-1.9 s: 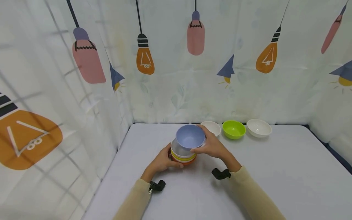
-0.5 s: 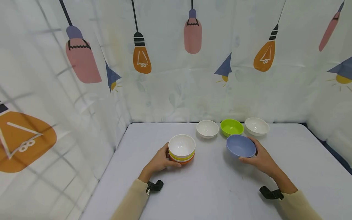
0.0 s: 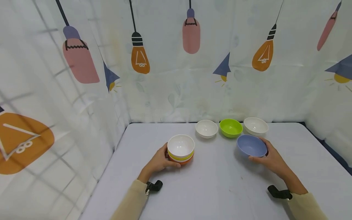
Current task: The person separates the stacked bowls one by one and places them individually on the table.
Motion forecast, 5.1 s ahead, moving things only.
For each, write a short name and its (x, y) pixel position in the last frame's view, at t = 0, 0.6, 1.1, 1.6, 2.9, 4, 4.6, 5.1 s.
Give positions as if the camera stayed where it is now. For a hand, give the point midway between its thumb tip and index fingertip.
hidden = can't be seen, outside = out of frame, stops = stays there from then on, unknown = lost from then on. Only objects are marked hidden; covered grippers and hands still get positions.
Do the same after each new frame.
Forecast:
blue bowl: (252, 147) (260, 147) (265, 147) (267, 146) stops
right hand: (251, 148) (261, 149) (266, 149) (269, 148) (273, 147) (246, 143) (201, 150) (184, 148)

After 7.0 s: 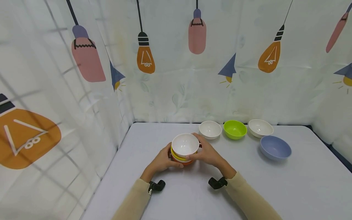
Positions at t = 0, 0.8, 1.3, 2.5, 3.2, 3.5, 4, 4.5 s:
white bowl: (185, 145) (189, 142) (191, 141) (208, 129) (224, 139) (231, 143) (237, 148) (239, 149)
right hand: (182, 146) (185, 144) (187, 142) (205, 132) (223, 141) (229, 145) (235, 149) (237, 151)

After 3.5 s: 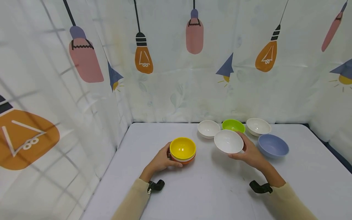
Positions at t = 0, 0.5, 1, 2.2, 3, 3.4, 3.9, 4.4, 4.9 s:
white bowl: (229, 142) (235, 147) (237, 148) (239, 147) stops
right hand: (227, 144) (233, 148) (235, 150) (238, 149) (238, 148) (239, 148) (239, 146) (237, 144) (224, 147)

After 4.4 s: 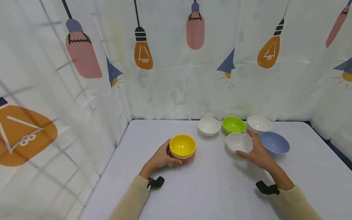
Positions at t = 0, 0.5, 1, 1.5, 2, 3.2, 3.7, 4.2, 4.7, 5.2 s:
yellow bowl: (183, 145) (183, 145) (183, 145) (183, 145) (183, 146) (183, 146) (184, 143) (186, 140) (188, 139) (189, 138)
right hand: (238, 142) (224, 144) (201, 145) (187, 147) (181, 147) (180, 147) (181, 144) (183, 141) (185, 140) (186, 139)

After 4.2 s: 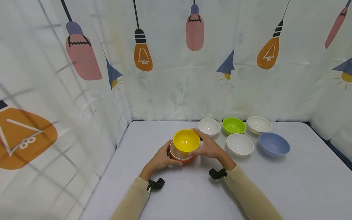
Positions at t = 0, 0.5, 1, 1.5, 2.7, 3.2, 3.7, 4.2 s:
yellow bowl: (186, 141) (188, 140) (189, 139) (191, 138) (210, 144) stops
right hand: (183, 142) (185, 141) (186, 140) (189, 139) (207, 145) stops

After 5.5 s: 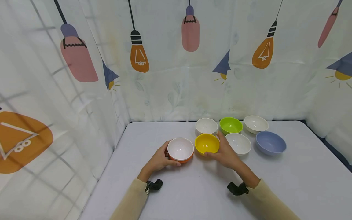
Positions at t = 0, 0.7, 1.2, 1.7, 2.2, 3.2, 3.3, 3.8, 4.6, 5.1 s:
white bowl: (180, 149) (180, 149) (180, 149) (180, 149) (180, 149) (184, 139) (185, 139) (187, 137) (186, 143) (184, 147)
orange bowl: (184, 162) (183, 162) (183, 162) (181, 162) (181, 162) (179, 155) (179, 154) (176, 151) (174, 131) (178, 128)
left hand: (173, 153) (173, 153) (173, 153) (173, 153) (173, 153) (172, 153) (172, 153) (171, 150) (166, 133) (168, 128)
right hand: (206, 142) (188, 150) (181, 150) (177, 151) (177, 151) (179, 141) (180, 141) (184, 139) (183, 144) (180, 148)

